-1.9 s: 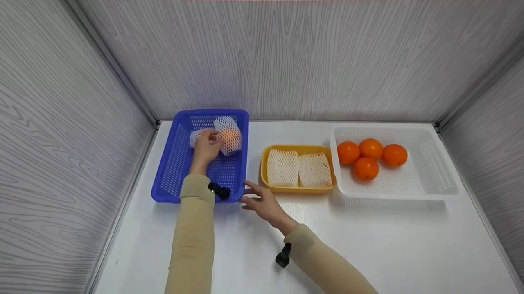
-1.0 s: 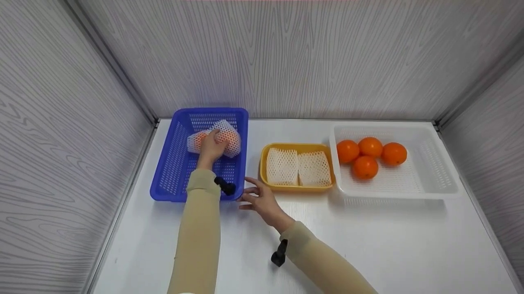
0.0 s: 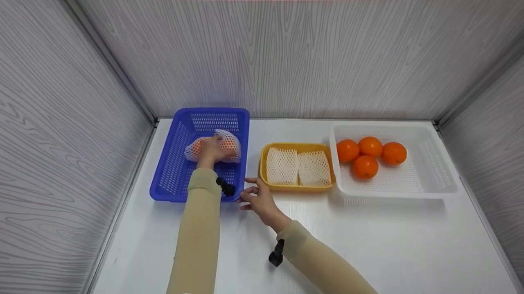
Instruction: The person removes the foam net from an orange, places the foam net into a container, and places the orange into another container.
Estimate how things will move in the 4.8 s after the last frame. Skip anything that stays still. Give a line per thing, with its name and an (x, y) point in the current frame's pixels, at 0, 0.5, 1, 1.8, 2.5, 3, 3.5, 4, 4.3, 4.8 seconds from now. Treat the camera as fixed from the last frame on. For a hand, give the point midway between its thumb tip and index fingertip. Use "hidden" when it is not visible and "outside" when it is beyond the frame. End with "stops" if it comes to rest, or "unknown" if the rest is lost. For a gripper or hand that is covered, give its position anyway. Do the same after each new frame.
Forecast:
orange: (228, 149) (228, 150) (228, 151) (227, 153) (226, 158) (221, 158) (223, 153) (233, 156) (245, 165) (269, 183)
white foam net: (228, 146) (228, 148) (228, 149) (228, 152) (227, 157) (222, 157) (223, 151) (233, 155) (245, 165) (268, 180)
left hand: (225, 140) (224, 139) (222, 140) (220, 139) (223, 143) (218, 142) (218, 136) (231, 143) (243, 153) (263, 169)
right hand: (239, 182) (239, 182) (239, 183) (239, 182) (239, 182) (239, 182) (246, 184) (267, 178) (279, 176) (290, 180)

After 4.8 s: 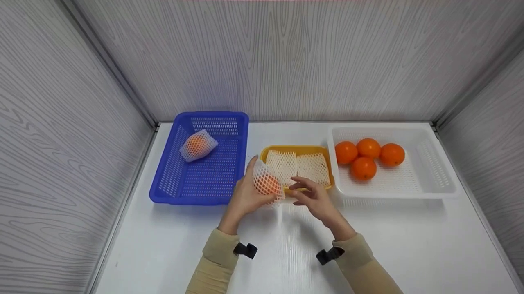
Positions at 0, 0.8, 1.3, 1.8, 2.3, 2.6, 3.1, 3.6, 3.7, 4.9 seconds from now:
orange: (268, 185) (292, 204) (294, 215) (295, 217) stops
white foam net: (267, 182) (292, 202) (295, 211) stops
left hand: (262, 171) (281, 193) (288, 207) (288, 209) (290, 204) stops
right hand: (288, 182) (297, 196) (299, 205) (297, 202) (297, 205) (296, 205) (297, 205) (296, 206) (297, 206) (295, 200)

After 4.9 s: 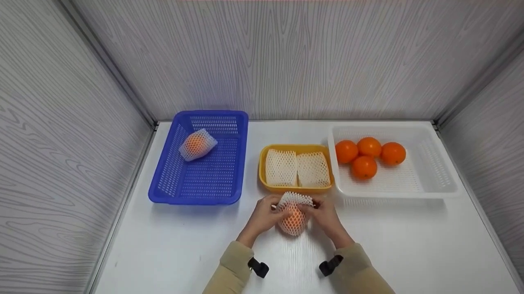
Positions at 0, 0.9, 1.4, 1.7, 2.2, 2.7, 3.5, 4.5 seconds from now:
white foam net: (294, 213) (294, 212) (295, 210) (296, 207) (294, 202) (293, 201) (284, 174) (284, 166)
left hand: (288, 203) (290, 202) (289, 200) (289, 202) (283, 198) (284, 195) (275, 172) (272, 158)
right hand: (294, 199) (293, 199) (296, 204) (296, 198) (295, 201) (295, 202) (293, 213) (293, 214)

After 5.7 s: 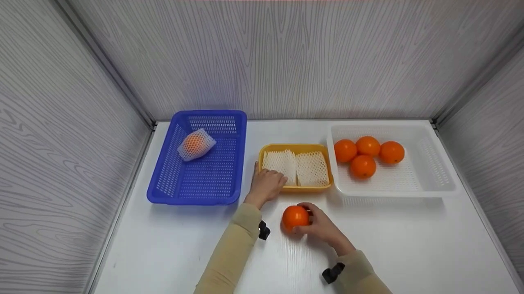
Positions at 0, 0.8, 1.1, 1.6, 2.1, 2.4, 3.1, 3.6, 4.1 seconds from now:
orange: (296, 218) (308, 205) (319, 197) (339, 182) (363, 162) (368, 158) (382, 149) (394, 143) (390, 162)
left hand: (281, 173) (283, 170) (285, 173) (298, 180) (314, 187) (324, 189) (337, 194) stops
right hand: (292, 212) (305, 198) (315, 189) (336, 174) (361, 153) (367, 147) (381, 137) (390, 128) (383, 151)

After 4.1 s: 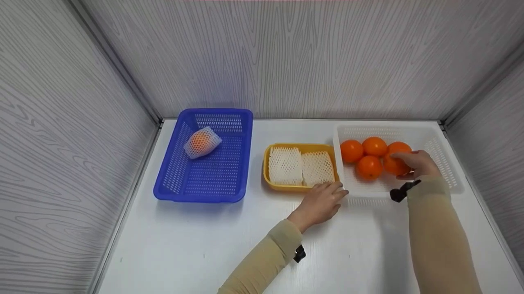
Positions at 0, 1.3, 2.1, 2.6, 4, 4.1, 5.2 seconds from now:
left hand: (341, 194) (339, 198) (309, 190) (279, 181) (211, 150) (210, 148) (206, 142)
right hand: (390, 152) (394, 150) (374, 147) (349, 158) (277, 183) (271, 185) (239, 186)

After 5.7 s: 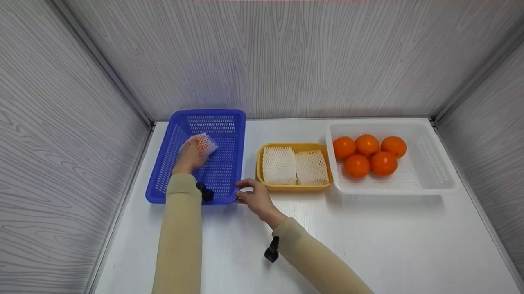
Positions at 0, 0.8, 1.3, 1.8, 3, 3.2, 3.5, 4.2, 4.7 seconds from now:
orange: (199, 147) (202, 154) (203, 158) (203, 160) (207, 161) (212, 159) (221, 159) (252, 180) (276, 197)
white foam net: (201, 145) (205, 153) (205, 158) (205, 160) (210, 159) (214, 157) (223, 157) (253, 178) (277, 196)
left hand: (198, 143) (198, 146) (200, 152) (200, 154) (207, 152) (211, 150) (219, 153) (251, 175) (273, 191)
right hand: (234, 185) (236, 181) (235, 181) (235, 181) (240, 178) (246, 174) (256, 174) (279, 178) (289, 188)

